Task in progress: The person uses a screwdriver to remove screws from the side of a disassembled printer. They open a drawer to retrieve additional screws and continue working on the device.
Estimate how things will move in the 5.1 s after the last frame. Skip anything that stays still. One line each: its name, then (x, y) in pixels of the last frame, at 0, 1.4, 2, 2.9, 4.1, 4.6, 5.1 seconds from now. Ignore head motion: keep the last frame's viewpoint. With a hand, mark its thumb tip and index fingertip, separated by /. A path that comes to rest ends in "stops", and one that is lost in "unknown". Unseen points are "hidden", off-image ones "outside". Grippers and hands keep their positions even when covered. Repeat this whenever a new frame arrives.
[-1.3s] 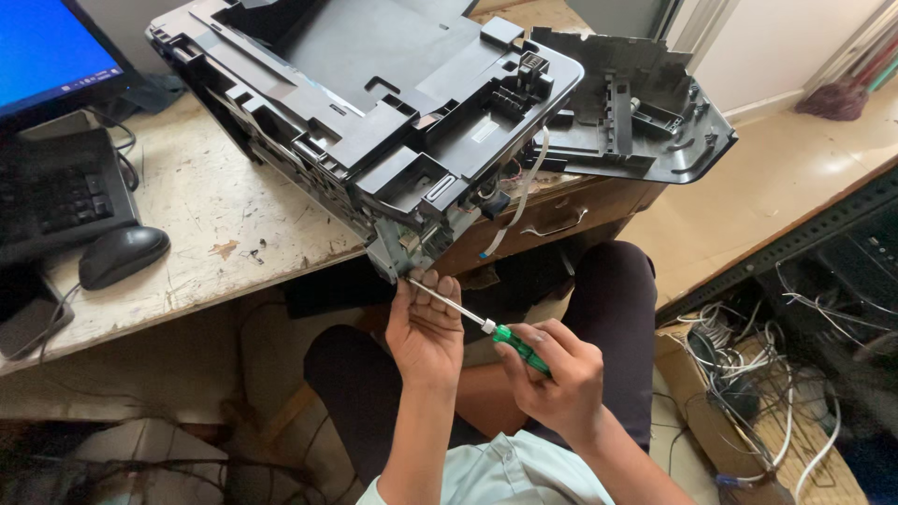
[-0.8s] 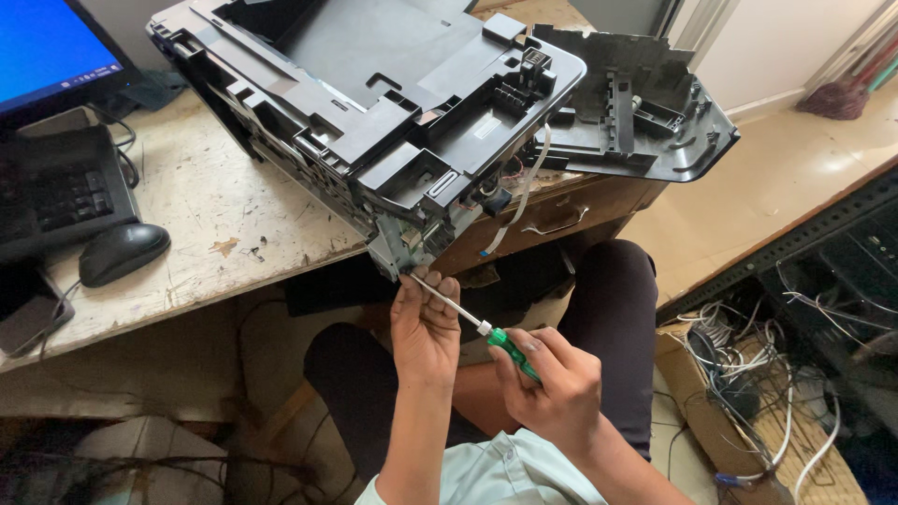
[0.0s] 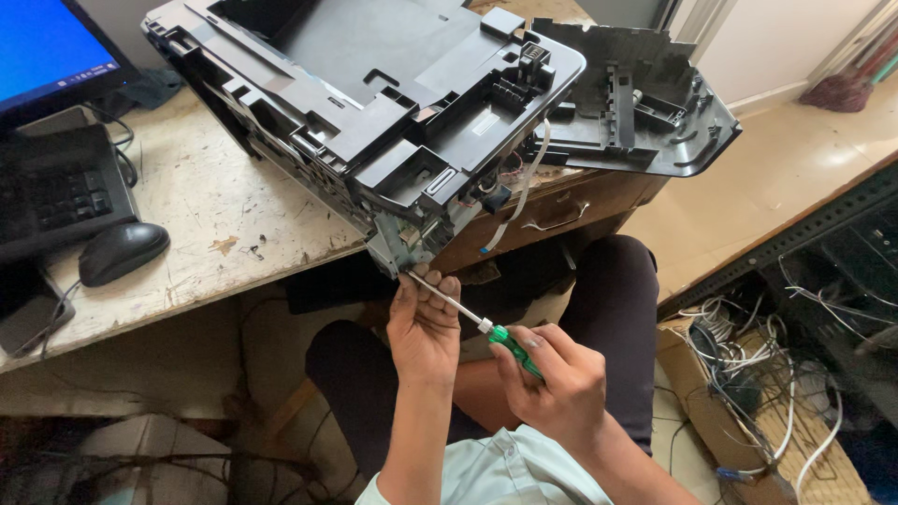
green-handled screwdriver: (487, 327) (484, 329) (487, 319) (488, 315) (511, 316) (505, 318) (483, 319)
left hand: (397, 279)/(421, 273) (398, 278)/(422, 274) (403, 280)/(421, 271) (405, 288)/(422, 270) (410, 283)/(437, 286) (409, 284)/(435, 282) (398, 281)/(426, 264)
right hand: (498, 341)/(508, 331) (495, 344)/(505, 333) (498, 334)/(507, 318) (499, 327)/(506, 311) (526, 326)/(534, 312) (519, 332)/(525, 315) (494, 333)/(489, 308)

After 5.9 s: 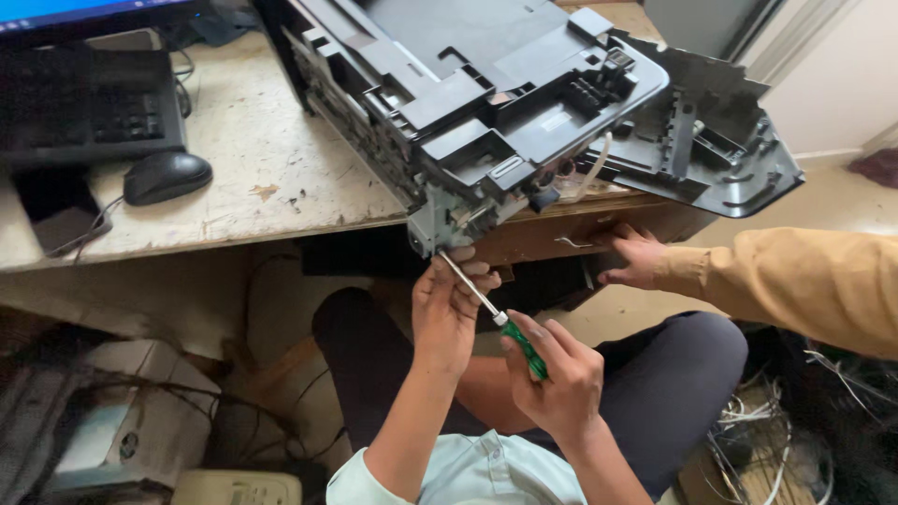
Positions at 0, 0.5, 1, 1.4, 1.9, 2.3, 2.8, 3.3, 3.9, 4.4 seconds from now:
green-handled screwdriver: (501, 318) (499, 321) (489, 330) (475, 342) (488, 340) (496, 334) (514, 339) (520, 346) (522, 346) (514, 345)
left hand: (438, 263)/(467, 256) (443, 267)/(470, 267) (446, 297)/(469, 280) (450, 289)/(459, 295) (437, 285)/(460, 283) (444, 281)/(452, 278) (442, 280)/(452, 273) (435, 281)/(451, 280) (431, 283)/(445, 280) (426, 284)/(445, 278)
right hand: (510, 336)/(512, 311) (509, 343)/(515, 333) (493, 346)/(501, 334) (482, 379)/(501, 353) (507, 359)/(507, 342) (512, 350)/(513, 333) (533, 357)/(533, 338) (539, 361)/(535, 343) (540, 360)/(538, 342) (532, 359)/(531, 340)

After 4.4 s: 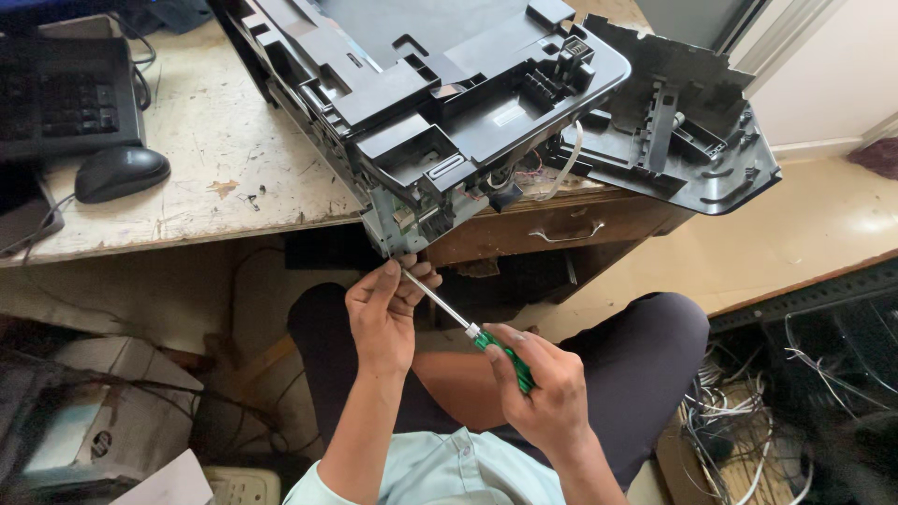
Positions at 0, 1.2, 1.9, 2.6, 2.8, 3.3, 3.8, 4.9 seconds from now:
green-handled screwdriver: (474, 331) (459, 330) (461, 330) (457, 325) stops
right hand: (492, 346)/(492, 326) (462, 349)/(464, 316) (465, 350)/(467, 315) (458, 344)/(462, 312) (457, 346)/(461, 312) (469, 336)/(480, 325) (449, 346)/(466, 325) (451, 344)/(470, 323)

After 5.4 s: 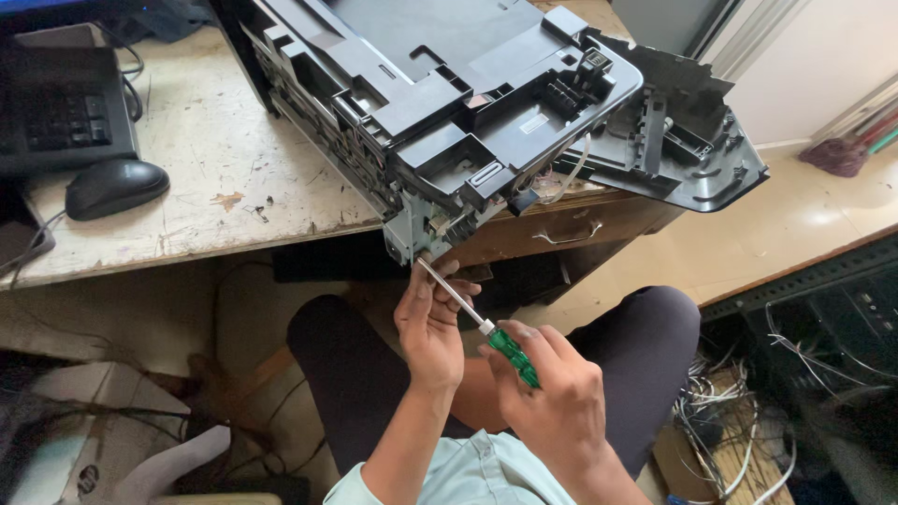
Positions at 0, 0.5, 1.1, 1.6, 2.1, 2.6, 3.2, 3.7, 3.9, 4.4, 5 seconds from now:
green-handled screwdriver: (487, 328) (487, 322) (490, 321) (489, 319) (491, 320) (498, 320) (508, 326) (505, 335) (502, 332) (496, 339) (494, 342)
left hand: (420, 287)/(433, 254) (421, 286)/(432, 252) (421, 285)/(433, 255) (418, 284)/(431, 255) (418, 283)/(432, 257) (430, 276)/(439, 261) (427, 269)/(394, 247) (426, 267)/(392, 227) stops
right hand: (489, 351)/(503, 324) (503, 347)/(499, 313) (489, 341)/(507, 323) (488, 333)/(512, 322) (488, 337)/(503, 321) (494, 334)/(511, 321) (500, 341)/(519, 324) (498, 357)/(524, 337) (504, 338)/(516, 334) (489, 364)/(504, 345) (477, 370)/(506, 340)

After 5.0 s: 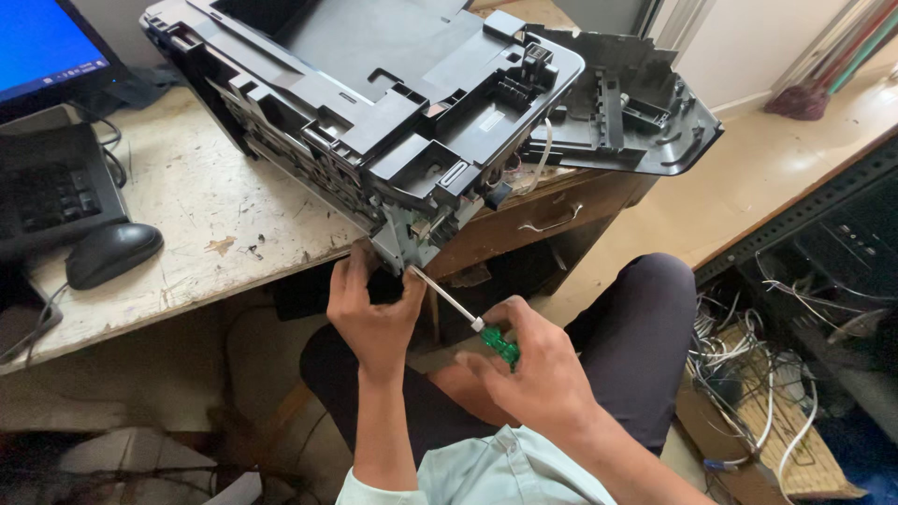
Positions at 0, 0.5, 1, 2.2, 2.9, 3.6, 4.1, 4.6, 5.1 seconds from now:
green-handled screwdriver: (478, 325) (484, 323) (498, 303) (490, 307) (492, 316) stops
right hand: (466, 353)/(490, 321) (482, 338)/(495, 320) (494, 317)/(520, 302) (489, 322)/(507, 323) (481, 346)/(512, 320) (483, 333)/(504, 318) stops

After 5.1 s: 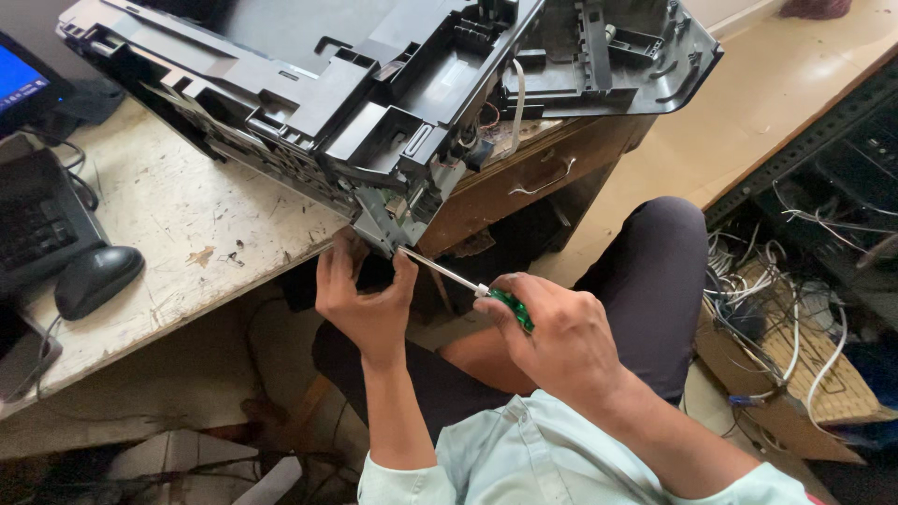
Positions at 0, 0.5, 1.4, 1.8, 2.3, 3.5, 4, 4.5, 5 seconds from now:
green-handled screwdriver: (483, 290) (497, 286) (504, 291) (473, 302) (439, 321) (487, 307) (480, 302) stops
left hand: (397, 245)/(351, 228) (395, 245)/(348, 221) (411, 263)/(394, 255) (387, 282)/(379, 277) (358, 300)/(375, 305) outside unknown
right hand: (478, 306)/(501, 288) (493, 298)/(509, 284) (505, 297)/(510, 287) (474, 310)/(480, 297) (442, 329)/(447, 318) (480, 319)/(496, 316) (473, 314)/(486, 312) stops

